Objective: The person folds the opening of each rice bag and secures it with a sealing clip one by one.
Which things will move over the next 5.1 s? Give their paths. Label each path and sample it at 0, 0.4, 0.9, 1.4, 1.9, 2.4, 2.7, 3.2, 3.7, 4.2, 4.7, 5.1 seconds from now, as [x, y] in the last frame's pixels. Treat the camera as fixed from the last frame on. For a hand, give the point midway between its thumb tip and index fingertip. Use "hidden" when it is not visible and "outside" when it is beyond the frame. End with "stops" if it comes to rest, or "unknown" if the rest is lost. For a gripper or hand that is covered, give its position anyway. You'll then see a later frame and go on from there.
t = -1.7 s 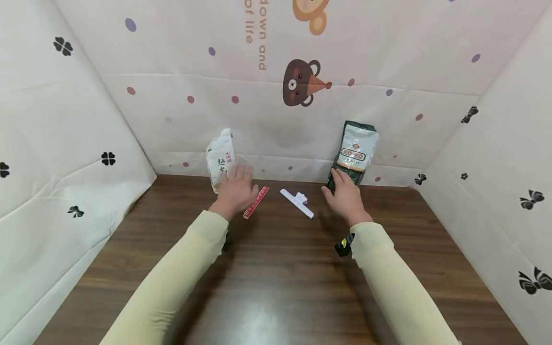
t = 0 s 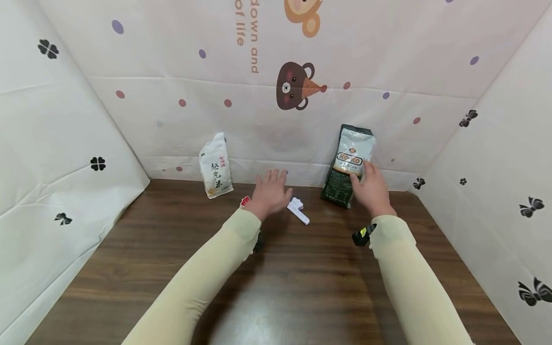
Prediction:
green and silver KO-KO rice bag: [348, 164] [348, 164] [348, 164] [348, 164] [348, 163] [347, 164] [347, 166] [345, 169] [344, 174] [346, 177] [345, 189] [321, 194]
left hand: [290, 179] [297, 178] [302, 177] unknown
right hand: [363, 166] [368, 161] [373, 152] [377, 144] [376, 139] [375, 140] [372, 145] [369, 149] [365, 158] [368, 157] [369, 160] [347, 165]

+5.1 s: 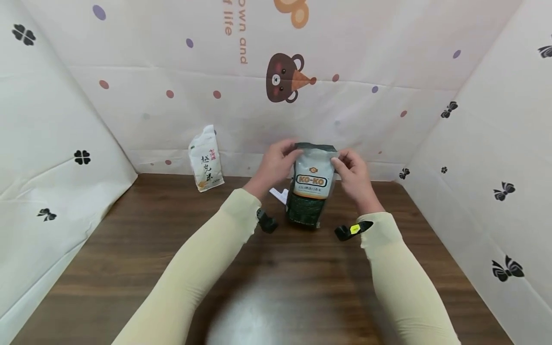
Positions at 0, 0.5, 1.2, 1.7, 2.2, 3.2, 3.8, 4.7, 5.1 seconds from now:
green and silver KO-KO rice bag: [310, 185] [281, 193] [262, 196] stops
left hand: [305, 150] [269, 161] [247, 165] [263, 152] [272, 158] [265, 164] [267, 162] [264, 158] [261, 155]
right hand: [336, 157] [304, 165] [280, 167] [279, 166] [279, 167] [280, 172] [275, 167] [264, 166] [268, 169]

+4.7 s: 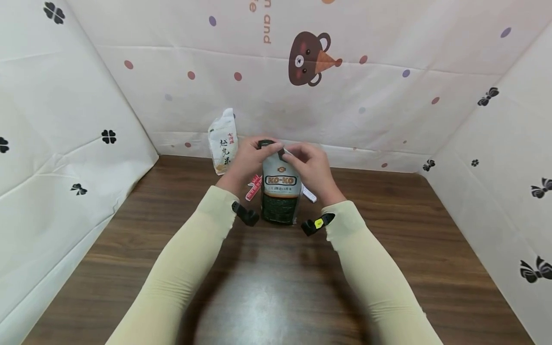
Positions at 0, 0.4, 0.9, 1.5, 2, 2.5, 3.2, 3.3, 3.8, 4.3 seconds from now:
left hand: [285, 144] [282, 141] [283, 141] [285, 153] [284, 155] [280, 155] [279, 156] stops
right hand: [285, 152] [288, 156] [295, 160] [298, 161] [295, 159] [292, 157] [304, 158] [305, 159] [308, 164] [305, 171]

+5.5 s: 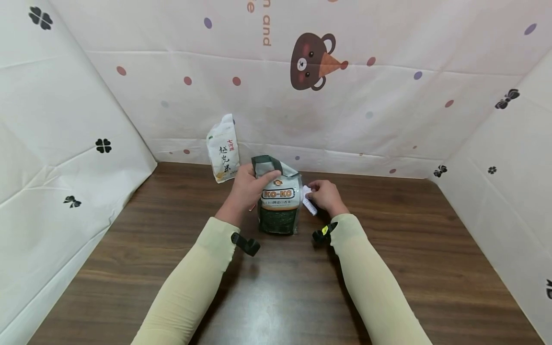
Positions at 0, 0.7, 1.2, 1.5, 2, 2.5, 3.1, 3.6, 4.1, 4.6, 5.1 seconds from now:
lavender sealing clip: [307, 200] [311, 204] [315, 202] [316, 199] [313, 191] [313, 184] [318, 181] [320, 184] [319, 186] [317, 188] [312, 187]
right hand: [310, 192] [314, 193] [317, 192] [320, 192] [320, 186] [322, 182] [328, 178] [331, 180] [330, 184] [328, 185] [321, 181]

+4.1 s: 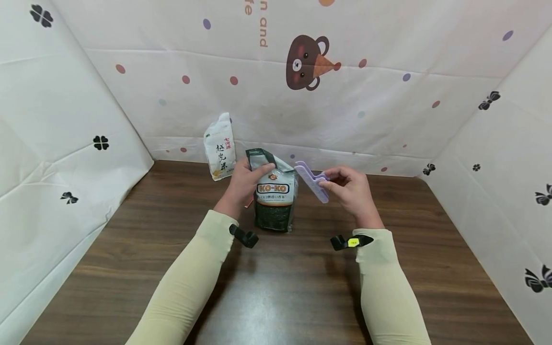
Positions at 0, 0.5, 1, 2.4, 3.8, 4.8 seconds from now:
lavender sealing clip: [313, 181] [312, 183] [307, 182] [292, 174] [281, 166] [280, 164]
right hand: [324, 180] [322, 181] [315, 177] [299, 168] [288, 160] [290, 158]

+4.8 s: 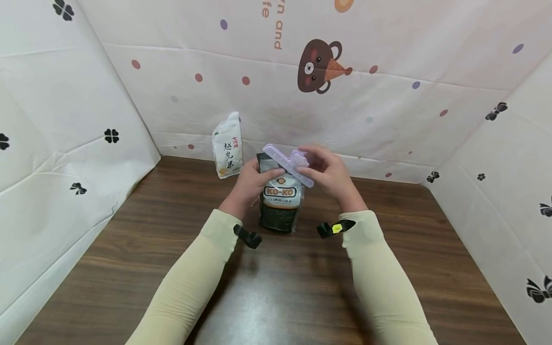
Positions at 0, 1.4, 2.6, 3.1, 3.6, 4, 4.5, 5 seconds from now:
green and silver KO-KO rice bag: [280, 194] [281, 193] [281, 192] [281, 192] [283, 188] [292, 184] [307, 176] [321, 166]
lavender sealing clip: [290, 164] [291, 162] [290, 161] [291, 161] [294, 158] [302, 154] [319, 147] [335, 137]
left hand: [284, 165] [277, 175] [273, 190] [271, 193] [273, 190] [283, 186] [300, 178] [316, 167]
right hand: [300, 159] [302, 187] [297, 196] [298, 194] [299, 193] [308, 188] [324, 178] [336, 169]

